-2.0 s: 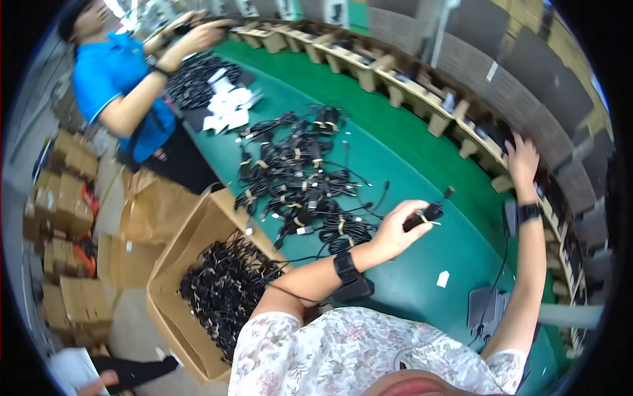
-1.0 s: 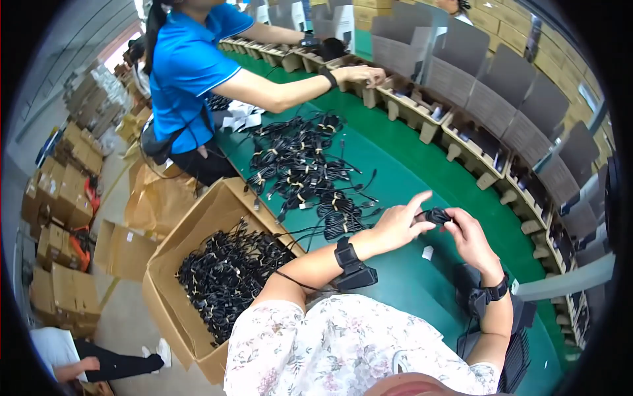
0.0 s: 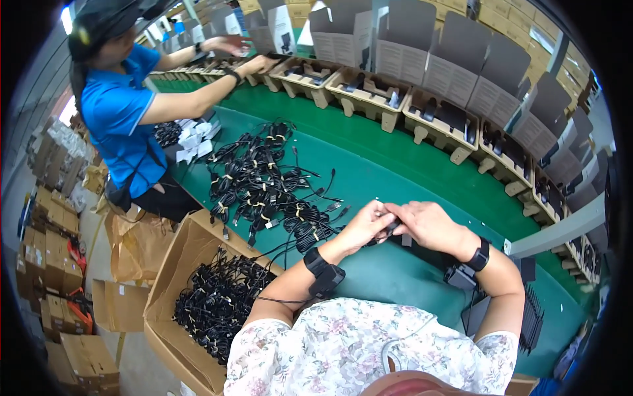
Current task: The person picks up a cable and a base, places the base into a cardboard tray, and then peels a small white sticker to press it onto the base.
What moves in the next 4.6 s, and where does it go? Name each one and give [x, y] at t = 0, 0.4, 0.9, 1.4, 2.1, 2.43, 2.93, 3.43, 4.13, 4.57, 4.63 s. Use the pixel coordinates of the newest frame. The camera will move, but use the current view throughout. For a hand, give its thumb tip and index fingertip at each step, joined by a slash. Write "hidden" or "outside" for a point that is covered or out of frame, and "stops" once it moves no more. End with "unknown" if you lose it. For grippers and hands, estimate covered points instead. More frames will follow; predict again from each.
coiled black USB cable: [389, 229] [440, 89] hidden hidden hidden hidden hidden hidden hidden hidden hidden
left hand: [390, 214]/[394, 214] [359, 206]/[358, 199] [364, 221]/[364, 214] [369, 222]/[368, 214] [350, 242]/[353, 236] [247, 229]/[249, 223] [240, 187]/[229, 181] [230, 183]/[221, 176] [225, 184]/[216, 178] unknown
right hand: [398, 231]/[393, 212] [442, 94]/[445, 86] [413, 94]/[415, 93] [421, 116]/[421, 105] [453, 137]/[457, 121] [446, 133]/[450, 116] [461, 163]/[456, 141] [470, 115]/[468, 108] [483, 123]/[482, 123] [479, 126]/[479, 129] [480, 129]/[479, 132]

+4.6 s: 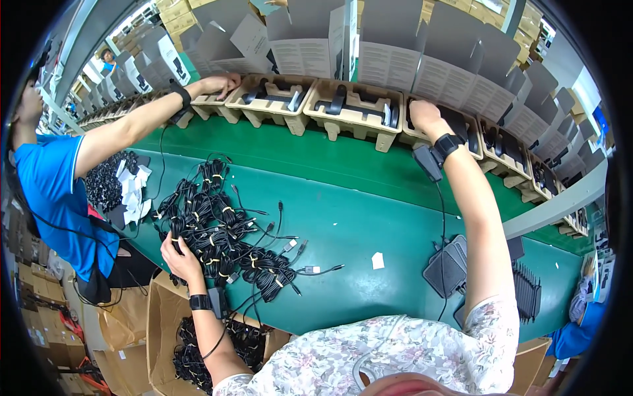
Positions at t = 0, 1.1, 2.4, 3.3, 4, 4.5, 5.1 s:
coiled black USB cable: hidden [315, 204] [339, 216] [364, 250] [384, 87] hidden hidden
right hand: [416, 110]/[416, 112] [434, 271]/[442, 245] [368, 215]/[361, 205] [369, 259]/[363, 247] [387, 93]/[392, 91] [366, 93]/[366, 91] [380, 110]/[379, 103]

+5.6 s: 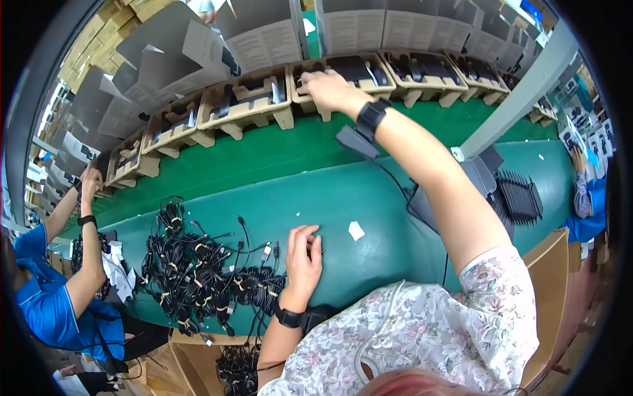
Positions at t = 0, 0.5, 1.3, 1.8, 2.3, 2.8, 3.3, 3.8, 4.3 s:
flat black rectangular base: [422, 205] [422, 205] [396, 221] [280, 147] [275, 80] [284, 100] stops
coiled black USB cable: hidden hidden hidden hidden hidden hidden [219, 221] [315, 199] [313, 251]
left hand: [317, 239]/[316, 229] [305, 221]/[306, 216] [341, 236]/[328, 215] [317, 234]/[307, 216] [321, 239]/[306, 223] [334, 224]/[325, 213] [335, 213]/[330, 200] [301, 218]/[296, 205] [301, 215]/[317, 208]
right hand: [314, 97]/[302, 91] [324, 94]/[311, 83] [395, 225]/[388, 200] [290, 119]/[283, 109] [283, 55]/[281, 48] [212, 231]/[220, 216] [235, 213]/[209, 205] [324, 211]/[307, 197] [308, 250]/[280, 234]

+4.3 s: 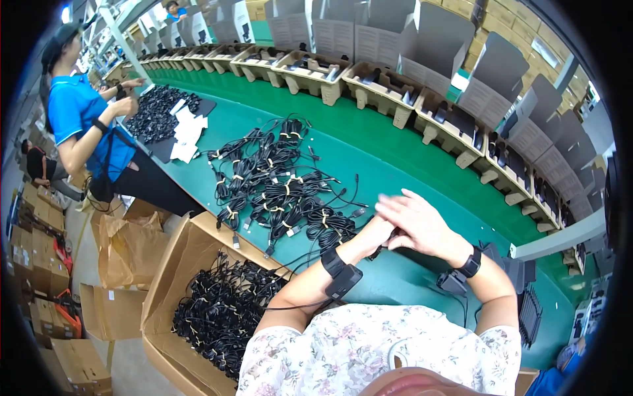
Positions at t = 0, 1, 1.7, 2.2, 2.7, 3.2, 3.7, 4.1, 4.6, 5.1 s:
left hand: [400, 205]/[412, 211] [389, 224]/[391, 214] [392, 228]/[395, 218] [402, 235]/[406, 223] [402, 232]/[405, 223] [390, 223]/[393, 216] [383, 215]/[386, 208] [377, 203]/[380, 197] [364, 192]/[366, 187] [358, 187]/[361, 183]
right hand: [391, 233]/[387, 201] [443, 103]/[448, 101] [429, 96]/[428, 94] [448, 122]/[448, 117] [450, 127]/[456, 127] [445, 130]/[453, 120] [481, 214]/[493, 196] [467, 263]/[488, 233] [512, 188]/[516, 164] [493, 295]/[506, 269]

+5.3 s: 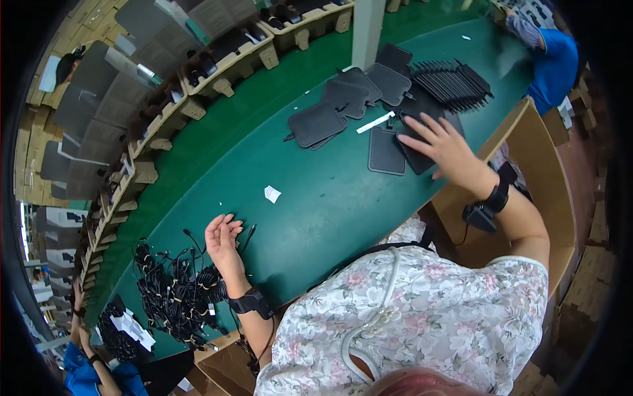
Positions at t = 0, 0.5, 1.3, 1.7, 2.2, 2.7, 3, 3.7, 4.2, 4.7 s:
flat black rectangular base: [418, 148] [434, 148] [206, 66] [189, 85] [191, 69] [146, 118] stops
coiled black USB cable: hidden [214, 298] [214, 298] [226, 304] [215, 274] [205, 236] [222, 221] [175, 82] hidden hidden
left hand: [223, 223]/[222, 216] [258, 284]/[246, 275] [221, 293]/[210, 283] [245, 300]/[233, 290] [243, 255]/[231, 250] [205, 220]/[215, 209] [245, 200]/[228, 203] [242, 208]/[211, 207] [258, 219]/[234, 210] [260, 214]/[243, 202]
right hand: [436, 166]/[405, 134] [446, 145]/[420, 131] [220, 54]/[227, 49] [196, 79]/[203, 76] [202, 68]/[205, 53] [230, 197]/[213, 189] [242, 214]/[211, 209] [176, 76]/[182, 68] [183, 80]/[186, 75] [190, 82]/[189, 65]

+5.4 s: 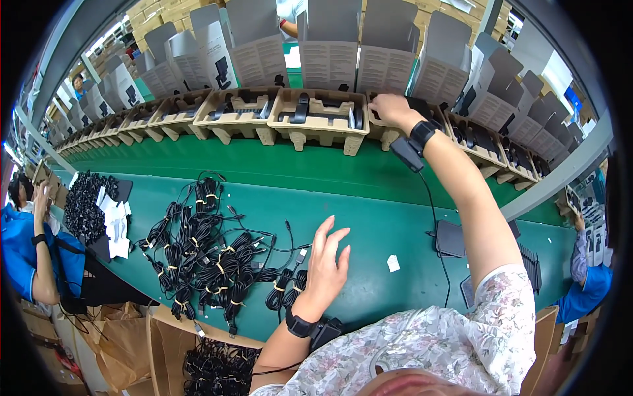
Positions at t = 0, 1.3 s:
left hand: [347, 248]/[348, 231] [335, 244]/[335, 227]
right hand: [370, 107]/[378, 107] [353, 213]/[345, 196]

